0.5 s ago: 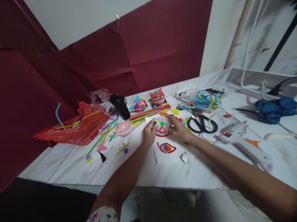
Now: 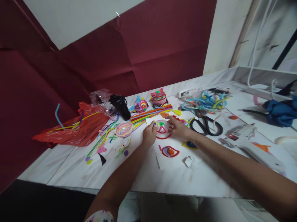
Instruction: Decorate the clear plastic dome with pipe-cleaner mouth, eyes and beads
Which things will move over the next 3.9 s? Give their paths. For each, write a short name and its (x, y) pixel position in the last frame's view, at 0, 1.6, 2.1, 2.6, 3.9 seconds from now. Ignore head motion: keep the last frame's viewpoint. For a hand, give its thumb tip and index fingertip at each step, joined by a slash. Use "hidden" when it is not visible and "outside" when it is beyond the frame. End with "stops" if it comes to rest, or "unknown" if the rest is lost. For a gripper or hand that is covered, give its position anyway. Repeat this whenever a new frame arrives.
white hot glue gun: (246, 139) (246, 139) (224, 131) (201, 122) (180, 121)
left hand: (156, 125)/(156, 121) (155, 125)/(158, 122) (156, 125)/(159, 123) (157, 125)/(159, 123) (157, 125)/(160, 125)
right hand: (167, 130)/(164, 119) (250, 151)/(259, 155) unknown

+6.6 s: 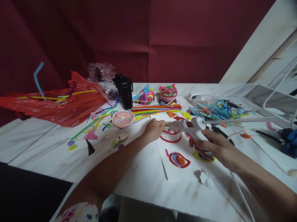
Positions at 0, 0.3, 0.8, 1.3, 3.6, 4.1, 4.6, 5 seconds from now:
white hot glue gun: (195, 128) (195, 129) (198, 128) (199, 127) hidden (201, 125) (205, 120) (204, 121)
clear plastic dome with red mouth: (171, 133) (171, 134) (171, 133) (171, 133) (172, 131) (174, 131) (175, 131) (176, 129)
yellow pipe-cleaner eye with blue bead: hidden hidden hidden hidden (162, 123) (165, 122) (166, 121) (169, 122)
left hand: (164, 123)/(165, 129) (164, 123)/(165, 129) (164, 123)/(165, 129) (164, 124)/(166, 126) (165, 124)/(164, 122) (167, 124)/(167, 120) (168, 123)/(168, 120) (170, 124)/(170, 119)
right hand: (194, 143)/(198, 144) (194, 144)/(195, 145) (197, 144)/(199, 144) (198, 143)/(205, 144) unknown

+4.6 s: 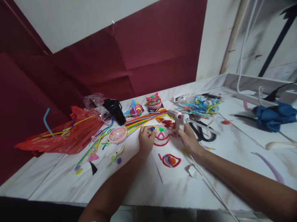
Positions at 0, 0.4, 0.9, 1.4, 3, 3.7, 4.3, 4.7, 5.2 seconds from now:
white hot glue gun: (181, 120) (180, 121) (181, 122) (182, 123) hidden (190, 137) (192, 138) (193, 141) (193, 142)
yellow pipe-cleaner eye with blue bead: (152, 129) (153, 129) (154, 132) (153, 137) stops
left hand: (154, 130)/(154, 128) (155, 131)/(154, 126) (155, 135)/(155, 127) (155, 140)/(154, 131) (156, 142)/(154, 134) stops

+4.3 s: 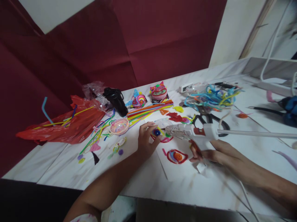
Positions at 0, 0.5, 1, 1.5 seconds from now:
right hand: (199, 149)/(192, 153) (202, 151)/(204, 160) (205, 152)/(203, 162) unknown

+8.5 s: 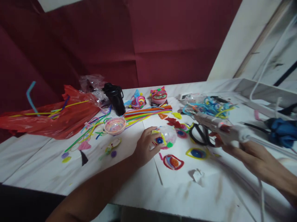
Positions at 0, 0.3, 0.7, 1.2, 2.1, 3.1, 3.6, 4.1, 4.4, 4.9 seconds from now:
white hot glue gun: hidden (214, 133) (206, 137) (211, 141) stops
clear plastic dome with red mouth: (167, 136) (167, 136) (167, 137) (166, 136) (166, 136) (165, 138) (165, 139) (166, 135) (156, 125) (151, 120)
yellow pipe-cleaner eye with blue bead: (159, 140) (159, 139) (159, 140) (160, 140) (162, 140) (162, 141) (163, 142) (164, 141) (155, 131) (151, 122)
left hand: (162, 145)/(162, 135) (161, 143)/(161, 135) (162, 144)/(162, 135) (163, 145)/(163, 136) (165, 147)/(160, 131) (156, 137)/(160, 133) (159, 137)/(157, 131) (160, 139)/(159, 126) (150, 131)/(151, 120) (147, 122)/(142, 115)

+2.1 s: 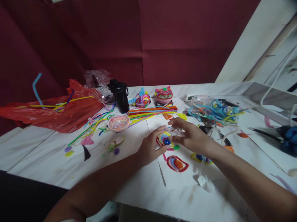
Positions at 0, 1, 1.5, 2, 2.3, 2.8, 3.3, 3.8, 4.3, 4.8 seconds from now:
clear plastic dome with red mouth: (172, 137) (170, 139) (171, 140) (172, 136) (161, 125) (157, 119) (159, 112) (159, 118) (161, 120) (163, 120)
yellow pipe-cleaner eye with blue bead: (167, 141) (167, 142) (168, 143) (169, 142) (160, 131) (157, 121) (162, 119) (165, 122) stops
left hand: (170, 148)/(166, 131) (161, 137)/(165, 133) (164, 138)/(162, 131) (166, 139)/(165, 126) (155, 130)/(156, 120) (153, 121)/(148, 113) (156, 124)/(143, 114) (159, 128)/(150, 121) (160, 129)/(157, 127) (160, 128)/(157, 130)
right hand: (171, 138)/(169, 126) (170, 136)/(170, 125) (172, 136)/(171, 125) (184, 134)/(180, 127) (219, 148)/(214, 141) (194, 151)/(188, 146) (165, 127)/(172, 126) (164, 129)/(174, 128) (164, 131)/(174, 129) (167, 128)/(177, 128)

